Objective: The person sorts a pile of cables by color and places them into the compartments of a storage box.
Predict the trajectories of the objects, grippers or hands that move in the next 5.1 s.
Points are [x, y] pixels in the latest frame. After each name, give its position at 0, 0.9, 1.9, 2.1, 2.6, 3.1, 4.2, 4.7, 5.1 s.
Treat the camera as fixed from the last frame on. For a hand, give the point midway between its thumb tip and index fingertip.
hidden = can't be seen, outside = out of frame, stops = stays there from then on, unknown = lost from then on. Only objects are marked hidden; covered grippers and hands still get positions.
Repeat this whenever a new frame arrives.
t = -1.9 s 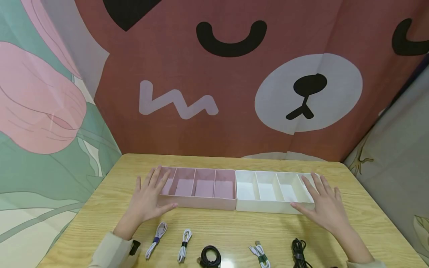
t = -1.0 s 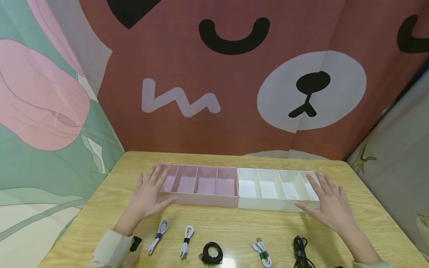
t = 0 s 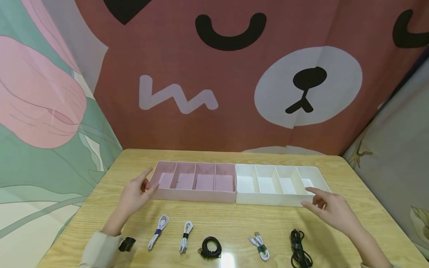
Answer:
right hand: [305, 196] [309, 211] [308, 221] [308, 222] [308, 228] [306, 230] [299, 238] stops

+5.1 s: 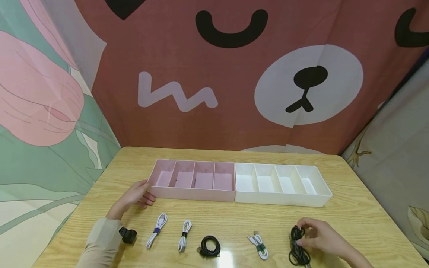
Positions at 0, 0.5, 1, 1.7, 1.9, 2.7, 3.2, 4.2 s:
bundled black cable: [298, 246] [298, 243] [298, 242] [297, 238] [297, 236] [297, 230] [295, 223] [292, 213]
right hand: [298, 237] [299, 234] [299, 233] [298, 227] [298, 224] [297, 217] [295, 211] [292, 202]

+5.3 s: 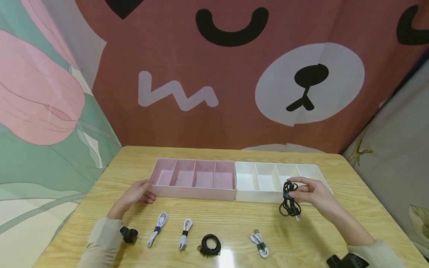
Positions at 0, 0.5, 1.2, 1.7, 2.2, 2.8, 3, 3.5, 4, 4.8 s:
bundled black cable: [290, 199] [285, 193] [279, 185] [276, 181] [272, 177] [268, 172] [266, 171] [261, 169] [256, 169] [247, 168]
right hand: [291, 188] [287, 182] [281, 173] [278, 168] [274, 165] [270, 160] [268, 160] [263, 158] [258, 158] [249, 158]

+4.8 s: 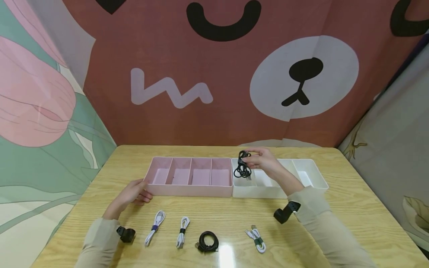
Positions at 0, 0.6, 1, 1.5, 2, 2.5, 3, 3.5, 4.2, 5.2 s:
bundled black cable: [243, 165] [236, 166] [231, 168] [227, 169] [224, 168] [216, 175] stops
right hand: [245, 155] [239, 156] [233, 158] [229, 159] [227, 159] [227, 160] [229, 161] [230, 160] [232, 161] [229, 167]

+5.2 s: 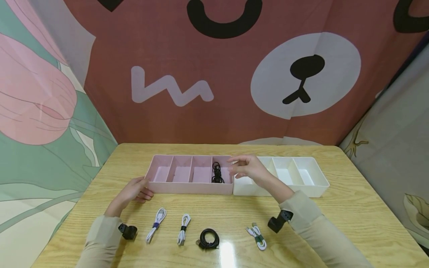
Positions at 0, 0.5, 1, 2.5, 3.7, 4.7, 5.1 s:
right hand: [230, 165] [229, 170] [224, 176] [217, 196] [215, 208] [212, 220] [211, 225]

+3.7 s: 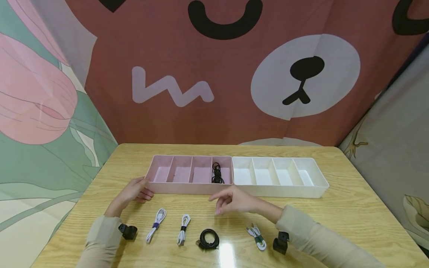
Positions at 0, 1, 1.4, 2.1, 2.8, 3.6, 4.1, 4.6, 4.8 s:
right hand: [215, 208] [212, 220] [211, 225] [210, 228] [210, 231] stops

